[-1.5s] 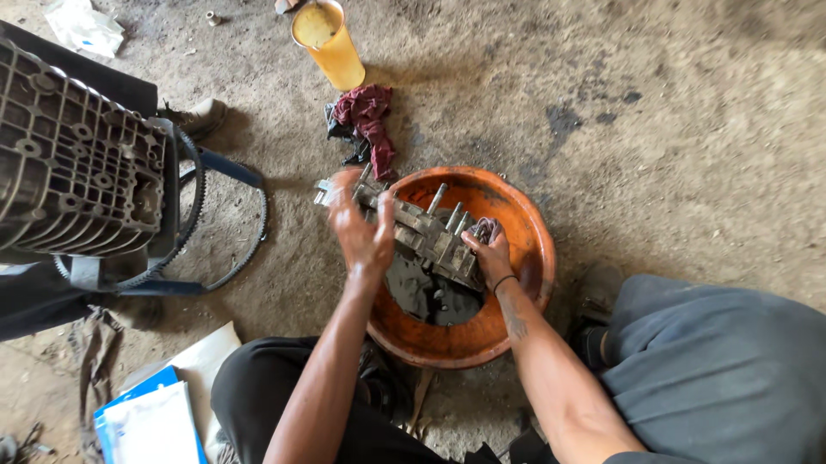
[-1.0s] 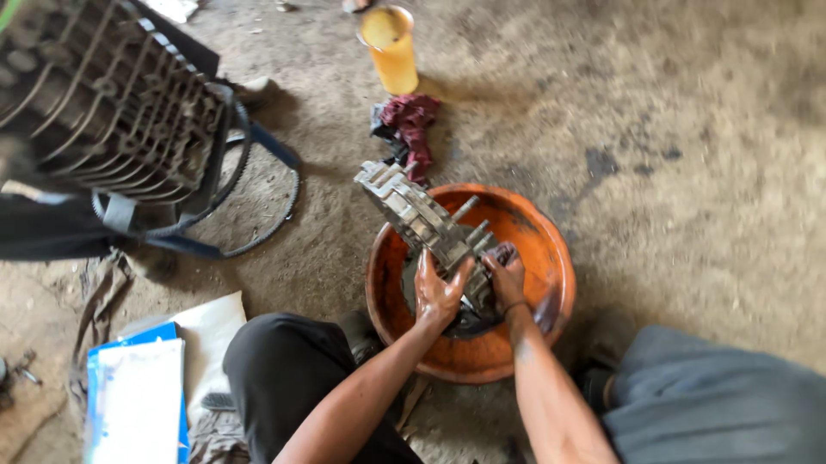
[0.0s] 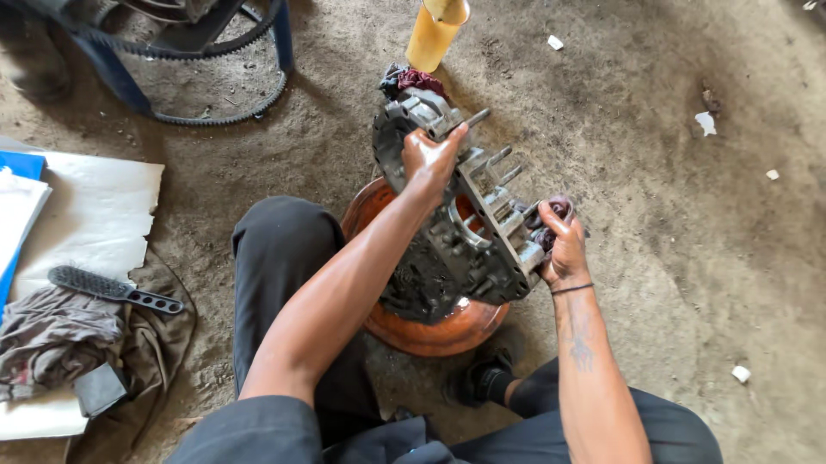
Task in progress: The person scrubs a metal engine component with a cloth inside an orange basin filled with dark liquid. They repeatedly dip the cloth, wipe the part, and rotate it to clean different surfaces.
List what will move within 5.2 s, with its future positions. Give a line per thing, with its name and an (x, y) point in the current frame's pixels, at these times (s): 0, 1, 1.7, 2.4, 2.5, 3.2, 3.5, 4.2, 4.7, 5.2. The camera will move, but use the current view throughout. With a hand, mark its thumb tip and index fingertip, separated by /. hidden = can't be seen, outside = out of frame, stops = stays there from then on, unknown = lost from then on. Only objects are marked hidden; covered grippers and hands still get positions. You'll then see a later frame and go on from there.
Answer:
grey metal engine casing with studs: (452, 213) (441, 255) (420, 248) (449, 258) (449, 255) (460, 233) (461, 228) (461, 220) (462, 226) (443, 239)
dark wet scrubbing cloth: (555, 219) (497, 227) (467, 223) (486, 245) (480, 247) (454, 258) (452, 260) (448, 271) (520, 233) (479, 190)
left hand: (463, 129)/(438, 152) (410, 197)/(393, 211) (480, 318)/(457, 316) (465, 214)/(464, 228) (461, 204)/(463, 217) (484, 235)/(445, 194) (483, 238)/(442, 197) (483, 234)/(440, 192) (493, 235)/(459, 216) (507, 243)/(472, 232)
right hand: (541, 205)/(543, 209) (487, 225)/(488, 213) (463, 218)/(466, 209) (474, 249)/(466, 236) (468, 250)/(461, 235) (462, 250)/(461, 242) (443, 277)/(456, 257) (444, 289)/(443, 267) (519, 224)/(510, 224) (473, 193)/(479, 181)

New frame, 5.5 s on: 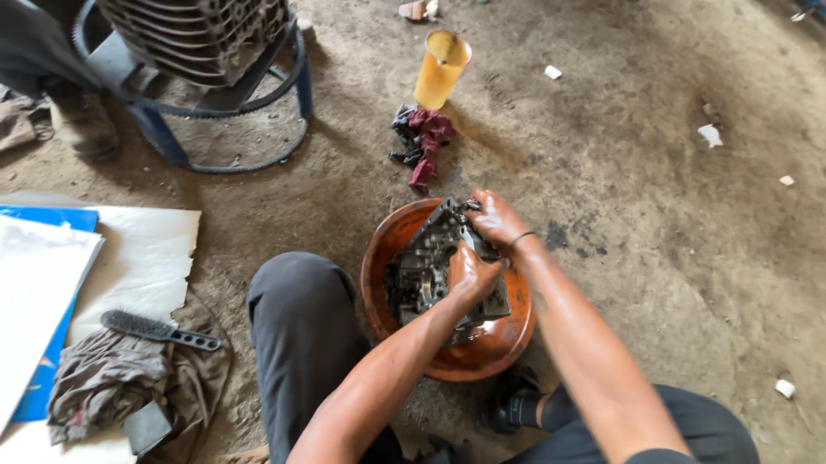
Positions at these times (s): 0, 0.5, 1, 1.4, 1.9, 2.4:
right hand: (466, 210)/(471, 202) (468, 211)/(467, 204) (477, 202)/(481, 196) (479, 213)/(482, 209) (481, 218)/(484, 214) (471, 220)/(476, 208)

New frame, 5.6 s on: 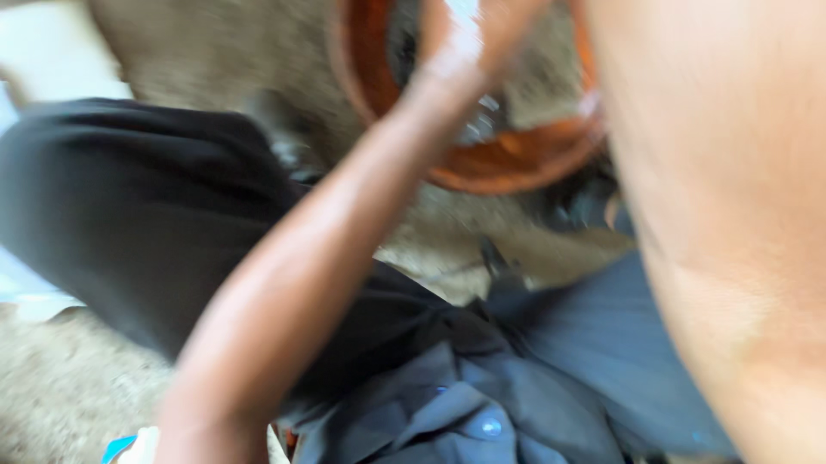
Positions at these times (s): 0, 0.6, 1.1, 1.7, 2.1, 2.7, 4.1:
grey metal engine casing with studs: (497, 77) (474, 35) (470, 42) (471, 45) (475, 46) (477, 49) (471, 45)
left hand: outside (565, 2)/outside (558, 15)/(503, 6) (557, 19)/outside (560, 20)/(507, 8) (564, 25)/(507, 11) (561, 25)/outside
right hand: (539, 225)/(546, 208) outside outside outside outside outside outside

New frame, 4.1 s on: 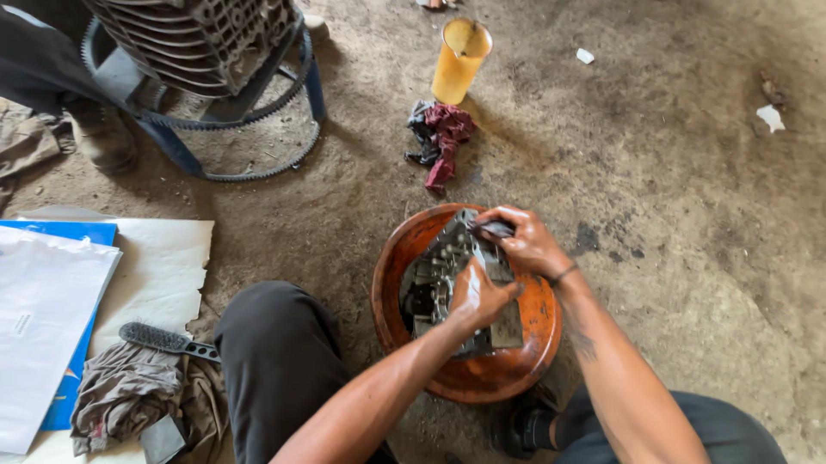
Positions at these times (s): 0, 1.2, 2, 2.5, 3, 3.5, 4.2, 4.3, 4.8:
grey metal engine casing with studs: (465, 281) (462, 272) (450, 275) (454, 272) (444, 272) (447, 263) (463, 257) stops
dark wet scrubbing cloth: (493, 229) (496, 240) (504, 252) (483, 230) (479, 276) (464, 284) (499, 229) (488, 245) (473, 243)
left hand: (517, 285)/(488, 263) (511, 276)/(491, 265) (509, 274)/(486, 257) (483, 297)/(457, 271) (490, 301)/(469, 273) (492, 306)/(464, 267) (489, 301)/(467, 276) (486, 300)/(465, 275) (477, 304)/(454, 274)
right hand: (489, 240)/(478, 226) (503, 253)/(498, 238) (502, 257)/(502, 243) (482, 239)/(480, 215) (487, 287)/(473, 267) (486, 292)/(465, 273) (493, 240)/(496, 221) (485, 250)/(489, 231) (482, 254)/(473, 237)

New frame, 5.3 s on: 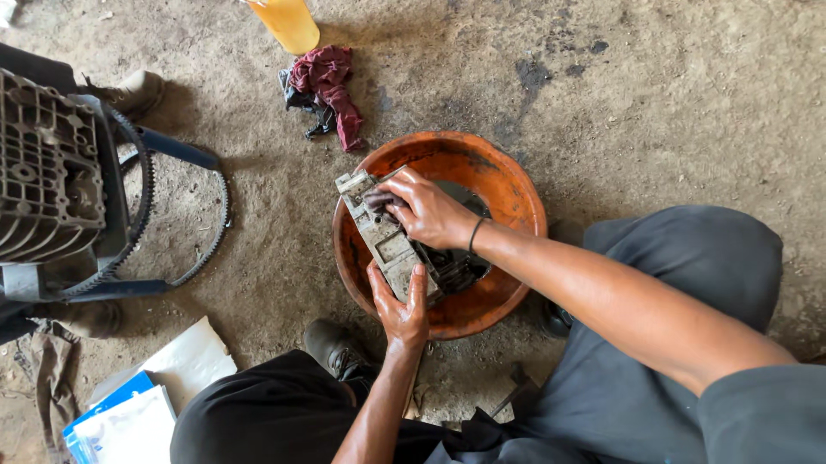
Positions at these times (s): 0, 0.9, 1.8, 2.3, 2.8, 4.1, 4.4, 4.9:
dark wet scrubbing cloth: (382, 201) (408, 225) (407, 213) (407, 216) (426, 248) (431, 246) (427, 244) (434, 238)
right hand: (397, 207)/(384, 188) (418, 235)/(403, 225) (405, 213)/(409, 217) (409, 219)/(407, 220) (431, 253)/(416, 236) (430, 234)/(420, 240) (436, 250)/(419, 236) (437, 229)/(427, 233)

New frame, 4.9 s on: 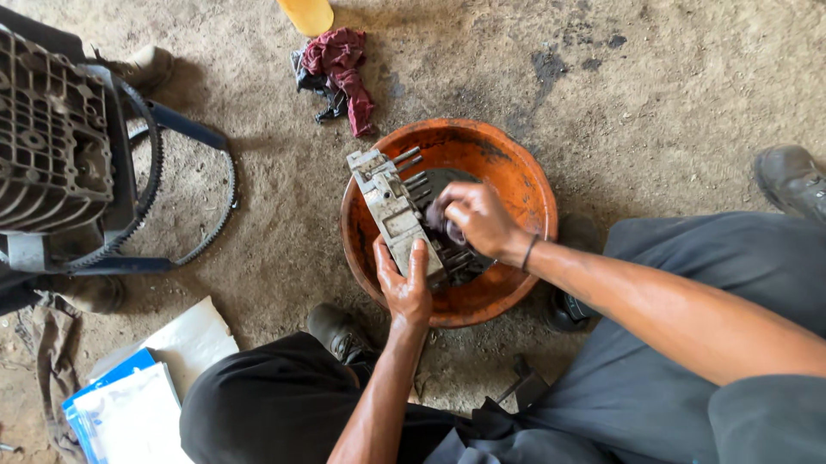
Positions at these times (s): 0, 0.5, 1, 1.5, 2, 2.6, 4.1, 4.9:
dark wet scrubbing cloth: (444, 219) (436, 227) (440, 233) (445, 206) (439, 228) (457, 238) (433, 245) (445, 249)
left hand: (419, 244)/(405, 230) (417, 240)/(401, 226) (417, 242)/(401, 226) (422, 242)/(406, 227) (421, 240)/(406, 227) (419, 237)/(403, 223) (374, 233)/(366, 222) (369, 223)/(361, 213)
right hand: (447, 210)/(436, 214) (441, 231)/(430, 223) (450, 229)/(431, 216) (447, 201)/(437, 209) (436, 216)/(441, 224) (467, 254)/(455, 240) (438, 261)/(429, 246) (450, 263)/(439, 246)

